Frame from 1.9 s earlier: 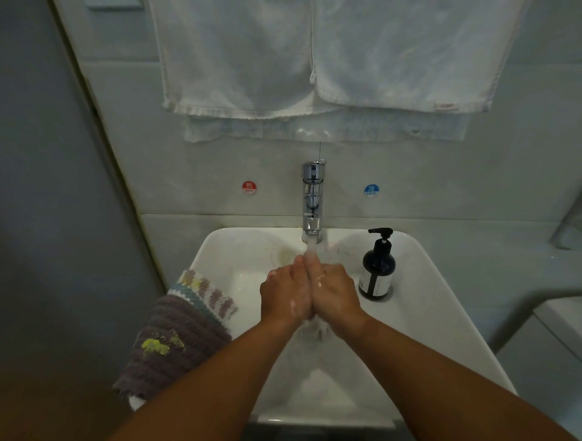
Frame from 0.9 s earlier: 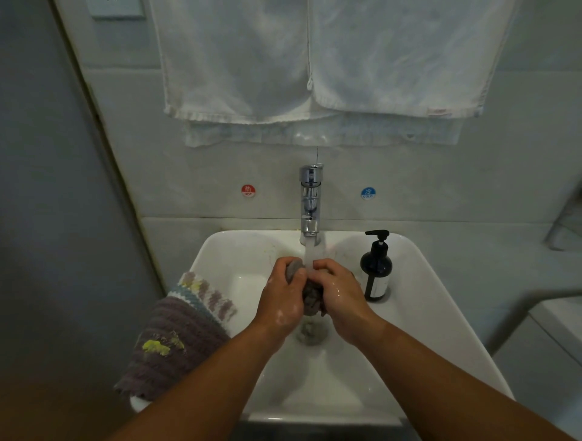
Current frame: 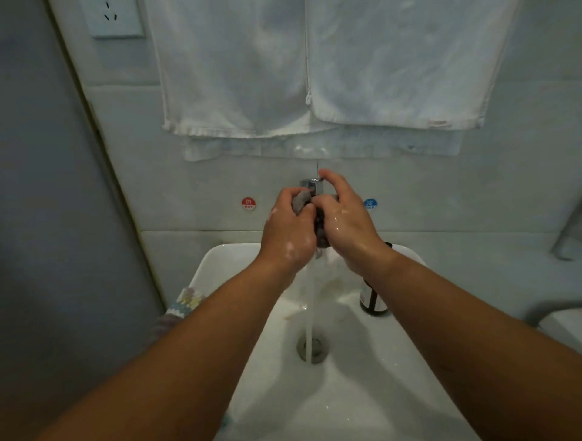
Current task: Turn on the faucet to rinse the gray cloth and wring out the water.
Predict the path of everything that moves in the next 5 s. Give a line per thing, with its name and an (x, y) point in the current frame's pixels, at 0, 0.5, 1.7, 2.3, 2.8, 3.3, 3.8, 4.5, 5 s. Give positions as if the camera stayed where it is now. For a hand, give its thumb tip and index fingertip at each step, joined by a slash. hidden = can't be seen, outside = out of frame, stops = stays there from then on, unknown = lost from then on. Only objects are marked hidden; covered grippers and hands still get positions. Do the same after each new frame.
gray cloth: (315, 215) (310, 245) (311, 302) hidden hidden (315, 312) (312, 273) (307, 292) (305, 282)
left hand: (309, 198)/(312, 190) (305, 234)/(304, 230) (304, 289)/(303, 281) (304, 284)/(312, 298) (311, 294)/(309, 289) (305, 278)/(318, 303) (284, 269)/(287, 278) (263, 269)/(264, 273) (232, 258)/(241, 262)
right hand: (320, 197)/(316, 168) (319, 230)/(316, 210) (326, 274)/(319, 285) (316, 281)/(306, 302) (317, 280)/(308, 316) (315, 278)/(304, 301) (331, 262)/(329, 260) (340, 270)/(344, 268) (363, 260)/(359, 256)

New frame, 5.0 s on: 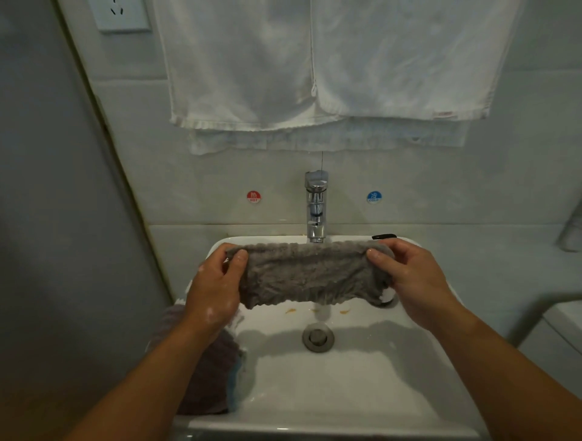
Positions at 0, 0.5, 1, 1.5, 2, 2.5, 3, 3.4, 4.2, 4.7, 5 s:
gray cloth: (311, 273) (312, 272) (312, 267) (310, 266) (312, 266) (314, 307) (313, 310) (326, 311) (327, 311) (341, 313) (375, 320)
left hand: (239, 249)/(248, 253) (233, 244)/(237, 245) (232, 243)/(238, 249) (231, 238)/(235, 249) (237, 251)/(243, 256) (285, 280)/(280, 281) (297, 294)/(317, 273) (308, 319)/(308, 288) (292, 289)/(289, 266) (314, 321)/(312, 286) (349, 327)/(345, 278)
right hand: (368, 251)/(364, 247) (373, 240)/(376, 240) (381, 225)/(376, 237) (385, 227)/(376, 239) (379, 238)/(374, 243) (323, 268)/(323, 272) (305, 286)/(307, 275) (333, 280)/(325, 278) (348, 265)/(339, 268) (358, 309)/(348, 275) (395, 328)/(387, 279)

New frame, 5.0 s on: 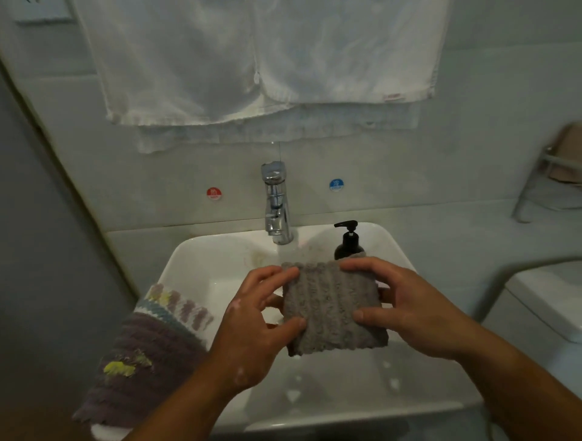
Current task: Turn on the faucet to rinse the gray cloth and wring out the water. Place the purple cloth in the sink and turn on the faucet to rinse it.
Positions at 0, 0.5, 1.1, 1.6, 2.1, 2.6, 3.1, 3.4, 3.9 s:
gray cloth: (333, 307) (434, 282) (417, 260) (399, 247) (374, 265) stops
purple cloth: (141, 368) (141, 368) (141, 368) (141, 368) (141, 368) (166, 363) (167, 363) (155, 359) (260, 353)
left hand: (306, 318)/(299, 268) (399, 291)/(387, 253) (395, 259)/(392, 239) (401, 261)/(397, 244) (222, 320)/(229, 311) (105, 333)/(122, 317) (109, 328)/(109, 330) (85, 311)/(100, 317) (198, 311)/(199, 316)
right hand: (350, 314)/(340, 266) (448, 284)/(426, 252) (433, 268)/(419, 245) (413, 258)/(405, 243) (273, 361)/(264, 339) (162, 344)/(160, 326) (163, 344)/(167, 336) (156, 327)/(157, 325) (285, 323)/(275, 315)

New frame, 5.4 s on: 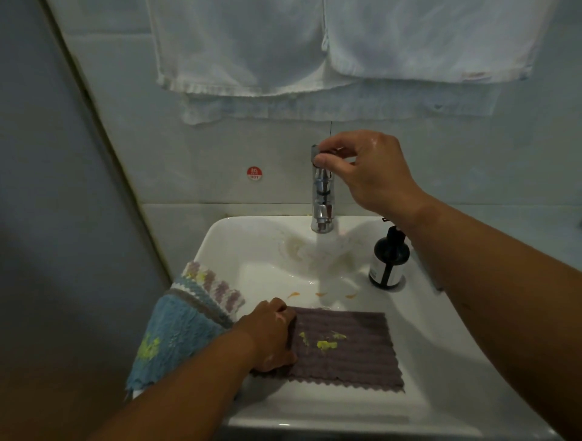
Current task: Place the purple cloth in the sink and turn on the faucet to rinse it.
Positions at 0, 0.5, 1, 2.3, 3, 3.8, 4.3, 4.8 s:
right hand: (316, 156)/(319, 146) (318, 142)/(317, 138) (318, 142)/(317, 138) (317, 139)/(318, 135) (317, 140)/(317, 136) (316, 140)/(318, 134) (323, 171)/(328, 144) (369, 260)/(385, 236)

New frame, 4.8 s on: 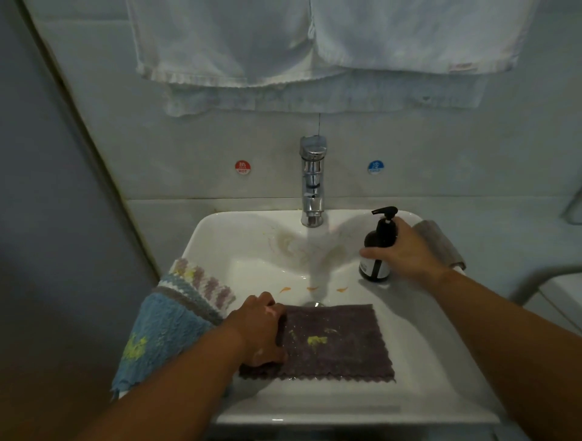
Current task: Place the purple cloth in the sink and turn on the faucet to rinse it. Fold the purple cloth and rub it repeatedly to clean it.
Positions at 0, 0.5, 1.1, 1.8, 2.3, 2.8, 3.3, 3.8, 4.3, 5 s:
purple cloth: (322, 342) (321, 344) (318, 344) (321, 343) (320, 343) (319, 343) (317, 344) (315, 350) (314, 281) (305, 254)
black soap pump bottle: (378, 247) (369, 286) (360, 336) (366, 266) (367, 255) (363, 251) stops
left hand: (289, 354)/(286, 311) (289, 356)/(286, 310) (288, 356)/(285, 311) (289, 356)/(285, 312) (289, 355)/(285, 312) (288, 350)/(283, 307) (283, 349)/(281, 308) (276, 334)/(271, 330) (299, 255)/(303, 261) (300, 241)/(308, 246)
right hand: (360, 253)/(375, 229) (347, 294)/(344, 225) (345, 348)/(310, 293) (344, 271)/(359, 210) (361, 273)/(369, 242) (362, 298)/(378, 264) (346, 346)/(339, 304) (350, 330)/(349, 331) (321, 249)/(313, 253) (315, 237)/(304, 251)

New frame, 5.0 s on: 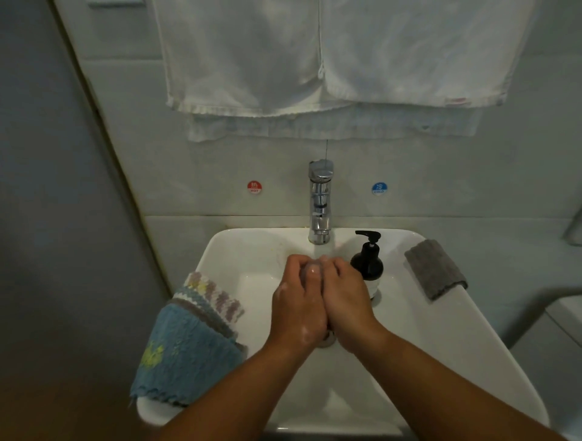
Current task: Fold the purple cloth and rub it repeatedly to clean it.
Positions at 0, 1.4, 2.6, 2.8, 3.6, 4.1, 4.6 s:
purple cloth: (313, 270) (315, 274) (317, 279) (334, 295) (324, 277) (329, 276) (333, 275)
left hand: (309, 257)/(316, 262) (319, 264)/(325, 271) (304, 259)/(309, 268) (323, 270)/(329, 279) (296, 254)/(307, 265) (317, 262)/(322, 272) (325, 263)/(334, 273)
right hand: (323, 254)/(312, 267) (331, 258)/(324, 271) (319, 273)/(315, 286) (337, 250)/(332, 262) (319, 257)/(315, 272) (326, 257)/(323, 275) (335, 243)/(330, 262)

